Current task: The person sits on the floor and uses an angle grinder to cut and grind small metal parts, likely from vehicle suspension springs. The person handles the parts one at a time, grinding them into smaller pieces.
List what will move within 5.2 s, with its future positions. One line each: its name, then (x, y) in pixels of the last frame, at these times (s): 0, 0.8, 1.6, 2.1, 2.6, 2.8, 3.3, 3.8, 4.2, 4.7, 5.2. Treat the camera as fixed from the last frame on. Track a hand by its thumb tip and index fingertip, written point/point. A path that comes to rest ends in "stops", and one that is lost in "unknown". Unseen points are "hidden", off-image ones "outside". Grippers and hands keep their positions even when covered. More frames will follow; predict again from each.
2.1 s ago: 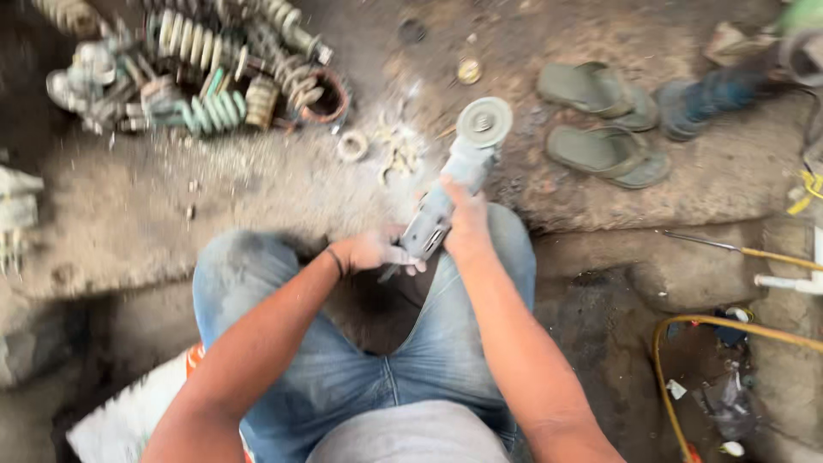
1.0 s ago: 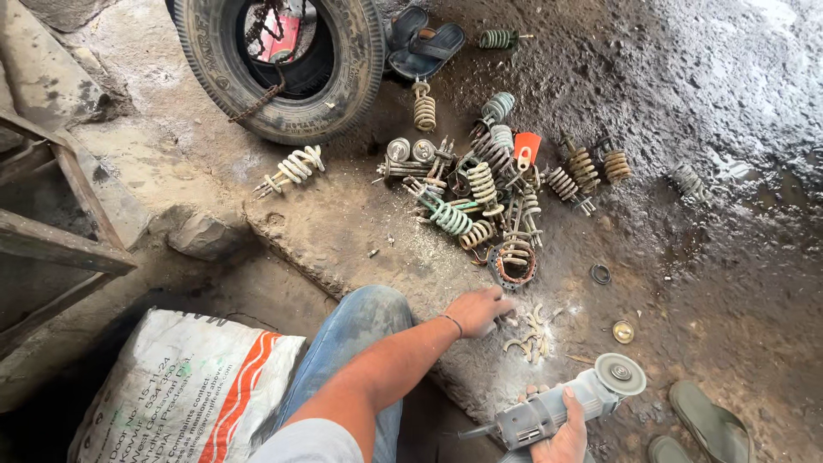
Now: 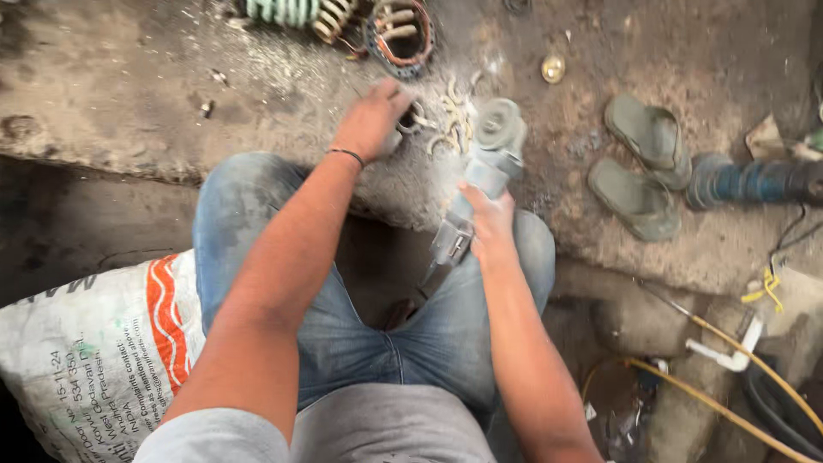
grey angle grinder: (480, 180) (434, 171) (434, 179) (434, 180) (434, 180) (433, 178) (431, 179) (440, 173) (483, 166) (468, 166) (437, 175)
beige metal coil piece with straight stem: (408, 117) (395, 104) (396, 110) (396, 111) (397, 111) (396, 111) (395, 112) (396, 112) (395, 107) (402, 114) (399, 113)
left hand: (388, 127)/(403, 104) (384, 116)/(391, 89) (388, 122)/(394, 92) (390, 130)/(395, 94) (390, 130)/(394, 94) (389, 130)/(393, 96) (393, 130)/(393, 97) (387, 127)/(391, 95) (400, 118)/(387, 106) (378, 130)/(397, 95) (388, 136)/(390, 99)
right hand: (462, 187)/(471, 176) (412, 182)/(425, 172) (413, 188)/(426, 176) (412, 189)/(428, 179) (411, 190)/(427, 180) (412, 189)/(428, 178) (411, 191)/(426, 179) (419, 180)/(431, 168) (471, 159)/(470, 162) (450, 168)/(459, 160) (416, 186)/(429, 175)

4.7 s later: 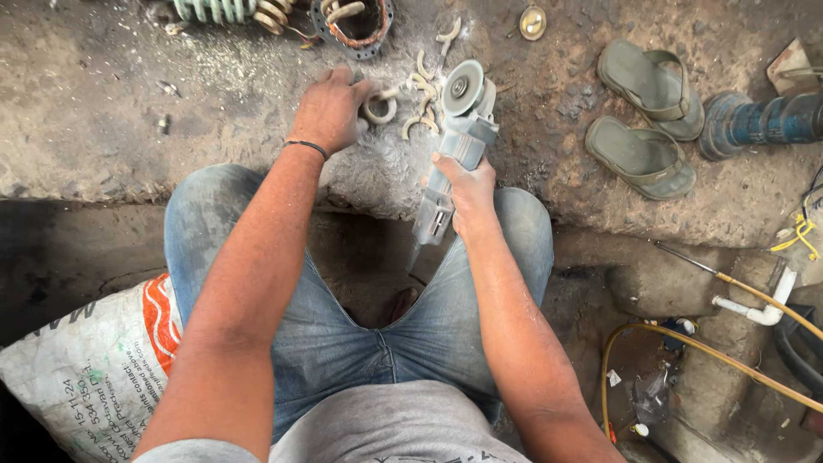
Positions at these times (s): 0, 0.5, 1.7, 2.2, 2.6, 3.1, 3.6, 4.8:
grey angle grinder: (458, 152) (427, 165) (423, 165) (429, 162) (470, 141) (458, 142) (452, 136) (419, 165)
beige metal coil piece with straight stem: (378, 107) (378, 107) (378, 108) (377, 113) (369, 85) (376, 65) (350, 99) (366, 105)
left hand: (361, 124)/(373, 85) (371, 130)/(367, 90) (371, 127)/(367, 99) (373, 127)/(367, 99) (345, 97)/(347, 82) (395, 75)/(376, 44) (364, 132)/(325, 92) (359, 118)/(359, 95)
right hand: (437, 157)/(448, 146) (405, 180)/(419, 165) (401, 184)/(418, 167) (409, 174)/(425, 157) (448, 156)/(467, 146) (437, 142)/(449, 132) (430, 145)/(446, 130) (398, 180)/(414, 159)

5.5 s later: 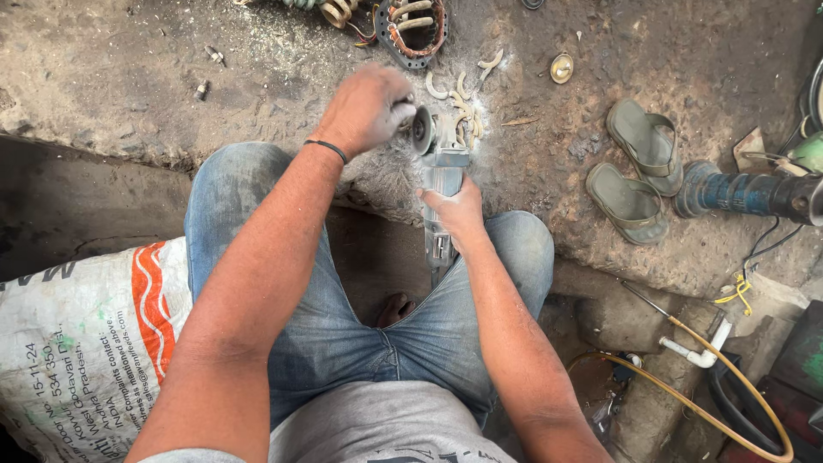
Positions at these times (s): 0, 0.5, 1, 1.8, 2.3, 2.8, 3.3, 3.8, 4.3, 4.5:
grey angle grinder: (442, 183) (442, 185) (442, 185) (442, 185) (440, 184) (457, 175) (487, 164) (516, 163) (528, 160) (513, 157)
beige metal coil piece with straight stem: (408, 113) (401, 110) (405, 108) (405, 111) (405, 111) (402, 109) (408, 108) (391, 108) (387, 103) (385, 104)
left hand: (414, 111)/(393, 107) (403, 91)/(386, 89) (404, 84)/(395, 85) (411, 85)/(395, 85) (411, 83)/(393, 85) (406, 78)/(395, 76) (401, 92)/(402, 83) (420, 149)/(410, 142) (399, 110)/(376, 97) (402, 87)/(387, 78)
right hand: (421, 193)/(434, 178) (421, 194)/(434, 179) (420, 197)/(435, 179) (420, 197)/(437, 179) (419, 195)/(437, 180) (437, 181)/(454, 165) (467, 169)/(480, 158) (498, 164)/(506, 155) (509, 161)/(515, 152) (495, 157)/(504, 148)

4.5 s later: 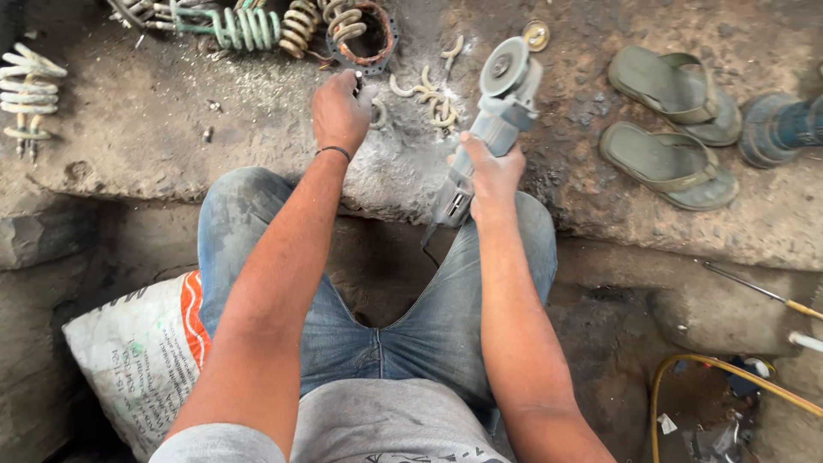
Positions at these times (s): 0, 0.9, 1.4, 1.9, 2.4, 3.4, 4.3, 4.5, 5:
grey angle grinder: (490, 131) (469, 141) (467, 141) (465, 145) (441, 159) (439, 162) stops
beige metal coil piece with straight stem: (373, 111) (385, 102) (412, 105) (409, 103) (409, 105) stops
left hand: (376, 91)/(360, 86) (377, 112)/(372, 109) (393, 119)/(401, 118) (394, 118)/(388, 110) (391, 117)/(386, 111) (391, 119)/(388, 117) stops
right hand: (467, 135)/(482, 125) (445, 147)/(463, 136) (443, 149)/(462, 135) (442, 154)/(459, 140) (419, 170)/(434, 158) (418, 173)/(434, 161) stops

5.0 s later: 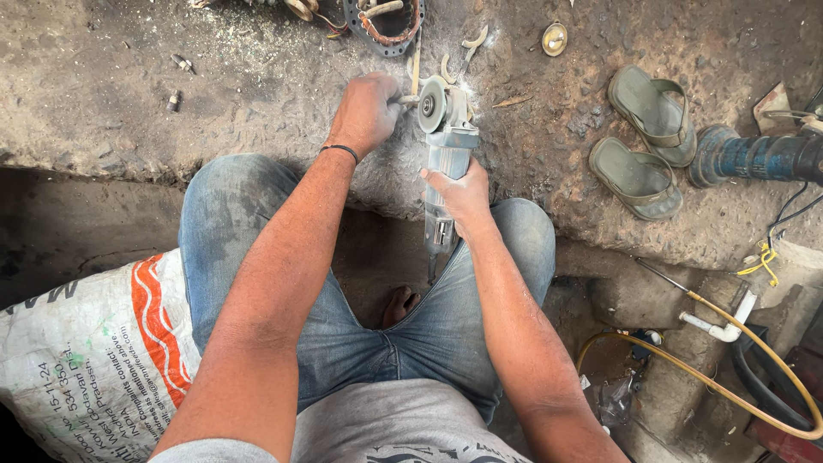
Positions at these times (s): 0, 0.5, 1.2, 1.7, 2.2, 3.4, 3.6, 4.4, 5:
grey angle grinder: (447, 162) (448, 162) (449, 162) (470, 159) (452, 162) (453, 156) (453, 153) (482, 143) (477, 145)
right hand: (426, 174)/(440, 158) (426, 173)/(442, 157) (427, 174)/(441, 158) (445, 167)/(460, 152) (432, 174)/(444, 160) (429, 170)/(447, 153) (432, 166)/(444, 153) (460, 149)/(473, 137) (456, 150)/(469, 137)

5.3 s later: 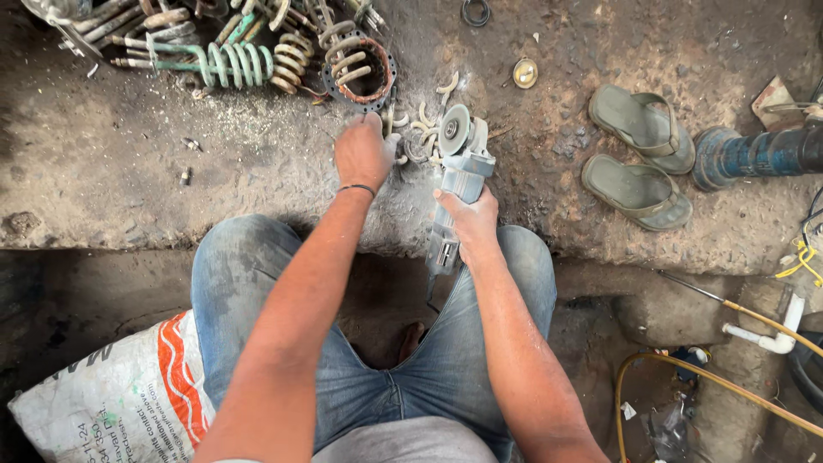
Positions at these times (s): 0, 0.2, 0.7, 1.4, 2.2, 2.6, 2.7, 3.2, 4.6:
grey angle grinder: (459, 185) (460, 185) (455, 184) (439, 197) (426, 208) (427, 210) (428, 209) (430, 207) (438, 195)
beige metal coil piece with straight stem: (391, 131) (391, 126) (367, 158) (356, 147) (360, 147) (361, 151) (360, 151) (365, 149) (354, 137)
left hand: (394, 137)/(377, 133) (389, 136)/(383, 136) (354, 176)/(355, 171) (347, 126)/(339, 121) (355, 115)/(339, 120) (359, 116)/(343, 120) (360, 117)/(344, 121) (364, 118)/(348, 121) (353, 111)/(347, 112)
right hand: (438, 192)/(451, 180) (439, 191)/(451, 180) (434, 192)/(448, 180) (419, 209)/(434, 192) (407, 223)/(422, 202) (408, 222)/(426, 199) (408, 223)/(427, 199) (409, 223)/(429, 199) (418, 206)/(434, 188)

